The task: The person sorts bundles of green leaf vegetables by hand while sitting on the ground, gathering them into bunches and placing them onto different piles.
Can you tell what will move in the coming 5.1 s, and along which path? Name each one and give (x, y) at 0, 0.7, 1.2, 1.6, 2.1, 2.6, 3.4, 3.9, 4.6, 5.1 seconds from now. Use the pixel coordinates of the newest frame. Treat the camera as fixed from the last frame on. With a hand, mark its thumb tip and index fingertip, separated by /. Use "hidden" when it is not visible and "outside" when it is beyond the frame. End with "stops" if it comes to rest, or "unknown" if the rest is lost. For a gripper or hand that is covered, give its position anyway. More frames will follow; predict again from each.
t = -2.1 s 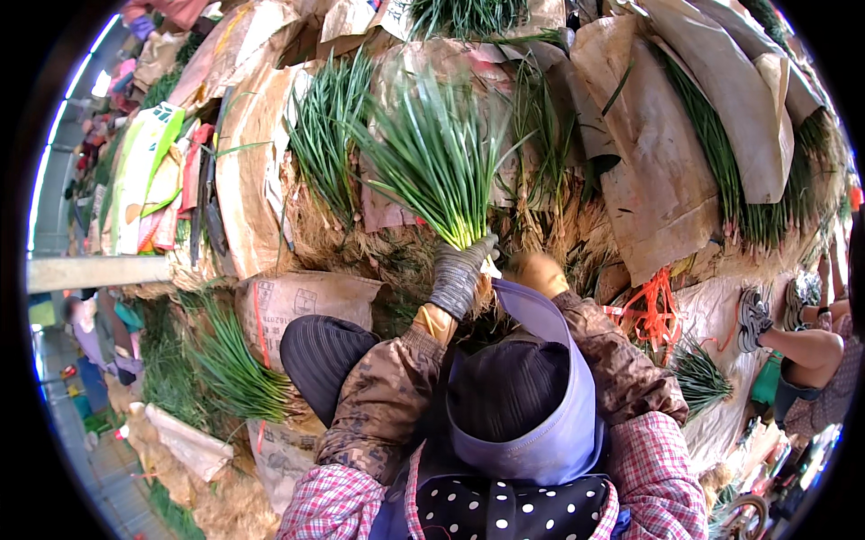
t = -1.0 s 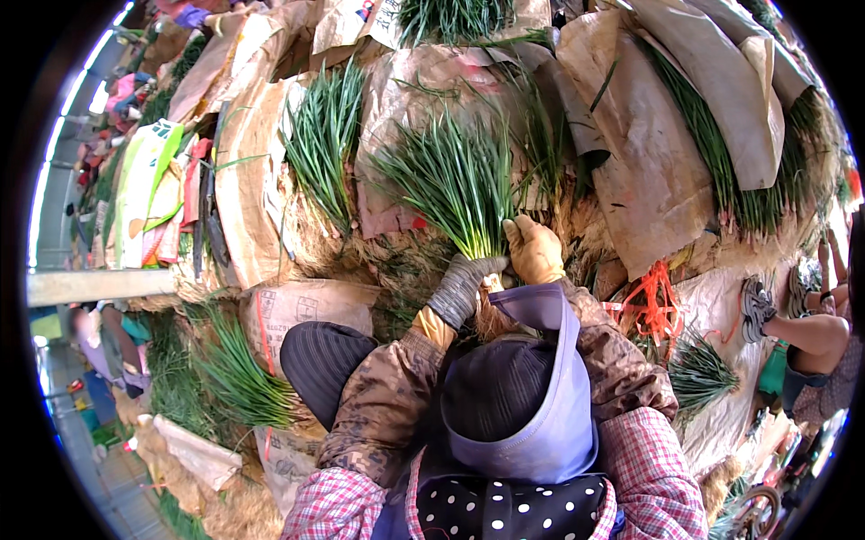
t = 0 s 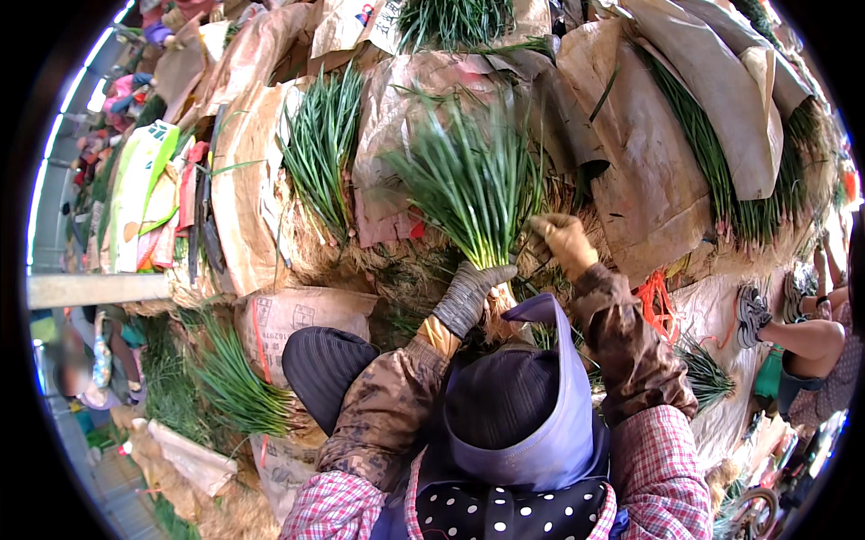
large bunch of green onions: (473, 196) (417, 209) (469, 208) (456, 205) (476, 198) (481, 192) (419, 199) (544, 190) (519, 158) (513, 155)
left hand: (512, 272)/(510, 263) (465, 254)/(463, 244) (501, 282)/(495, 277) (515, 271)/(518, 262) (527, 271)/(525, 259) (531, 266)/(530, 254) (502, 240)/(507, 224) (537, 289)/(516, 256) (497, 208)/(475, 188) (395, 219)/(352, 187)
right hand: (534, 222)/(528, 227) (512, 299)/(518, 298) (508, 258)/(505, 262) (544, 276)/(544, 273) (541, 230)/(544, 230) (536, 238)/(535, 244) (483, 271)/(482, 221) (520, 234)/(515, 236) (527, 257)/(522, 243) (529, 263)/(535, 261)

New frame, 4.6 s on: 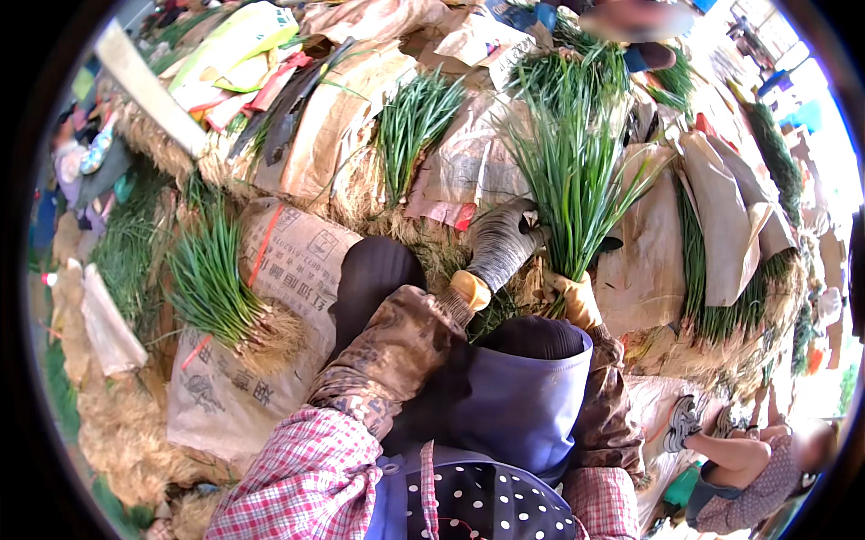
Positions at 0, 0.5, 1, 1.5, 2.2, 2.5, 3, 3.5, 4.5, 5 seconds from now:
large bunch of green onions: (574, 202) (574, 197) (561, 202) (561, 200) (645, 147) (495, 101) (174, 225) (231, 294) hidden hidden
grey woven sack sheet: (493, 155) (493, 155) (493, 155) (493, 155) (493, 155) (493, 155) (493, 155) (493, 155) (542, 179) (535, 185)
left hand: (544, 228)/(533, 209) (511, 185)/(491, 152) (376, 144)/(379, 145) (417, 161)/(422, 159) (512, 187)/(483, 152) (574, 232)/(560, 188) (269, 289)/(282, 277) (237, 297)/(249, 299) (489, 221)/(485, 210) (495, 217)/(473, 198)
right hand: (549, 272)/(547, 262) (549, 276)/(553, 277) (549, 282)/(555, 281) (553, 291)/(559, 286) (621, 212)/(623, 218) (547, 167)/(541, 140) (569, 235)/(577, 185) (644, 338)/(652, 324) (598, 225)/(613, 227) (478, 255)/(472, 249)

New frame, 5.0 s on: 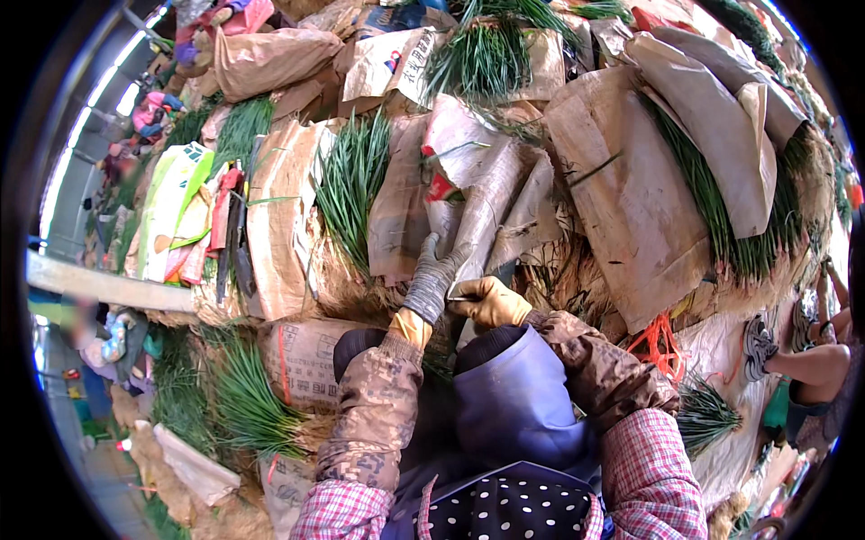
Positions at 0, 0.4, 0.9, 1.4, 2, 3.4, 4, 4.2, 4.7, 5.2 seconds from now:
grey woven sack sheet: (489, 196) (507, 223) (340, 147) (248, 238) (242, 259) stops
few long green onion stalks: hidden hidden hidden hidden (349, 211) (448, 185) (459, 180) (450, 182) stops
brown sack sheet: (631, 196) (631, 196) (631, 196) (631, 196) (631, 196) (626, 201) (645, 170) (630, 180) (625, 176) (641, 178)
left hand: (464, 250)/(438, 237) (492, 255)/(478, 228) (248, 164)/(222, 146) (229, 270)/(197, 288) (383, 269)/(363, 261) (476, 263)/(473, 237) (482, 252)/(480, 236) (483, 252)/(481, 241) (479, 255)/(479, 239) (471, 259)/(469, 239)
right hand: (457, 307)/(450, 301) (531, 320)/(524, 313) (558, 354)/(555, 347) (555, 364)/(552, 359) (545, 362)/(543, 357) (579, 277)/(588, 251) (635, 223)/(642, 207) (589, 243)/(594, 223) (607, 213)/(615, 195) (632, 203)/(641, 190)

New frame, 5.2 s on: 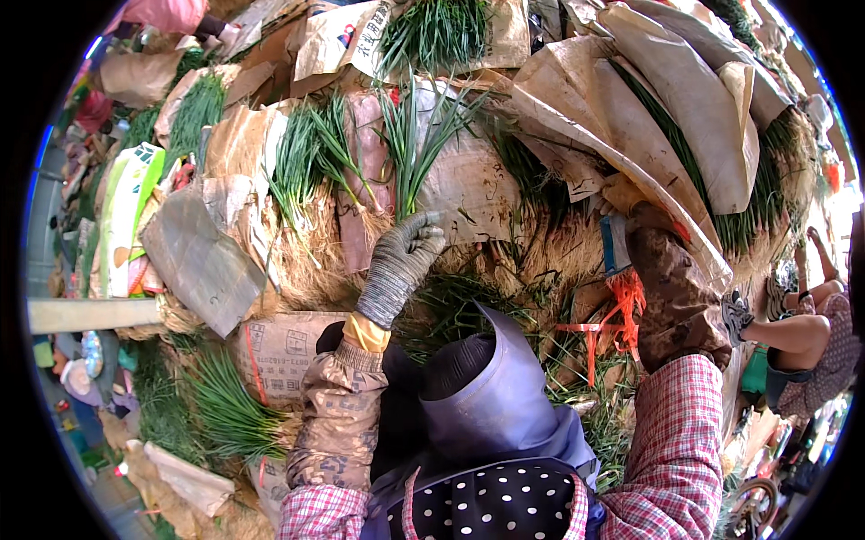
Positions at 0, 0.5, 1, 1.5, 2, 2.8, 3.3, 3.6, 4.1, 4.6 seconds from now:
brown sack sheet: (615, 148) (604, 149) (604, 129) (637, 197) stops
pale beige sack sheet: (568, 165) (553, 172) (536, 148) (495, 79) (607, 131) (581, 106) (591, 151) (570, 165) stops
left hand: (439, 241)/(436, 219) (448, 239)/(448, 221) (451, 236)/(444, 221) (488, 237)/(450, 210) (498, 262)/(480, 234) (481, 244)/(471, 232) (459, 233)/(454, 223) (468, 259)/(462, 245) (512, 290)/(509, 287) (514, 289)/(503, 283)
right hand: (606, 173)/(615, 160) (574, 201)/(581, 192) (560, 170)/(570, 165) (571, 95)/(569, 92) (632, 204)/(650, 196) (569, 200)/(582, 186) (582, 241)/(588, 239) (540, 291)/(541, 288) (510, 323)/(506, 314) (525, 264)/(522, 260)

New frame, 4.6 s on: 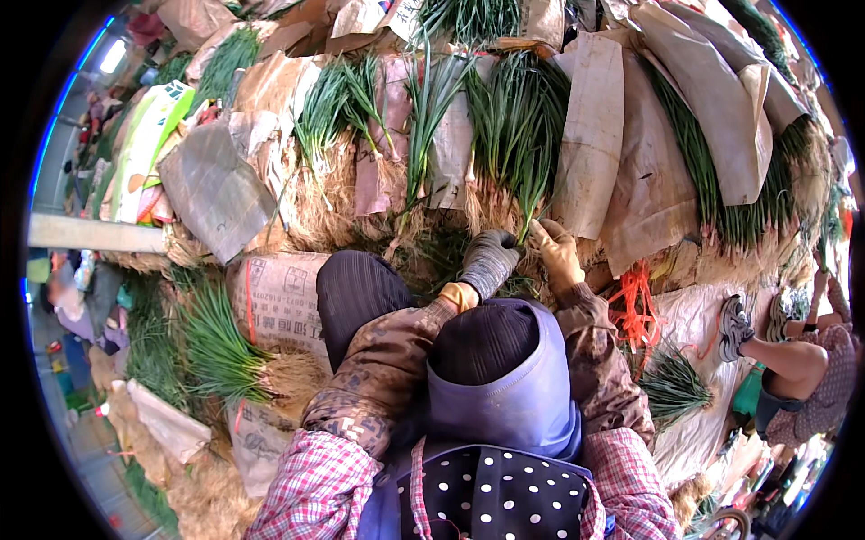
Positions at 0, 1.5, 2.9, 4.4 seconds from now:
small bunch of green onions: (534, 182) (506, 180) (461, 177) (451, 176)
left hand: (522, 251)/(512, 245) (511, 250)/(510, 256) (494, 239)/(490, 242) (479, 242)/(469, 241)
right hand: (536, 226)/(533, 224) (510, 230)/(505, 237) (500, 220)/(498, 227) (496, 301)/(503, 301)

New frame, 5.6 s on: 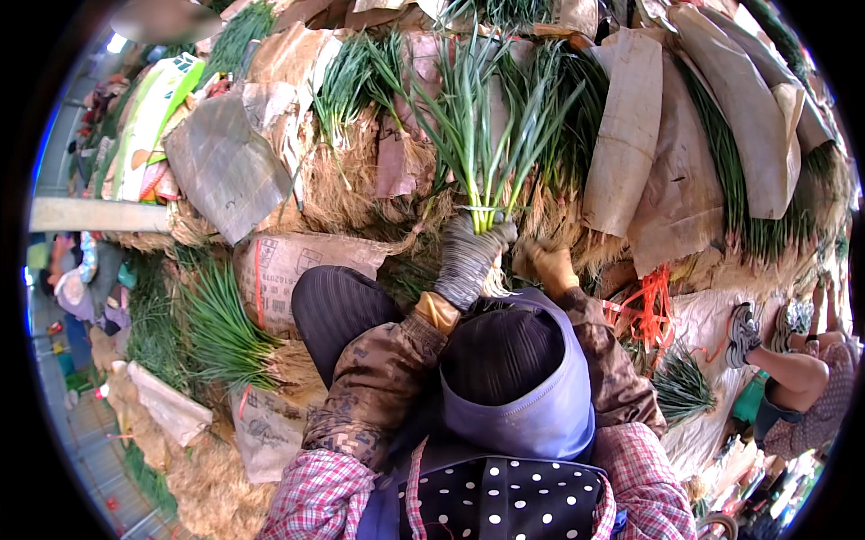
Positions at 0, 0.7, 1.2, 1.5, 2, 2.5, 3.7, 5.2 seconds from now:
small bunch of green onions: (484, 155) (457, 165) (477, 165) (470, 162) (465, 161) (482, 172) (498, 158) (452, 151)
left hand: (512, 228)/(506, 225) (497, 227)/(490, 224) (508, 227)/(506, 221) (507, 222)/(506, 222) (500, 224)/(496, 225) (519, 239)/(513, 236) (527, 236)/(522, 232) (492, 213)/(487, 211)
right hand: (521, 249)/(518, 253) (514, 228)/(513, 224) (524, 190)/(512, 188) (561, 189)/(566, 183) (513, 259)/(521, 258) (522, 275)/(527, 271) (535, 208)/(538, 212) (508, 180)/(520, 184)

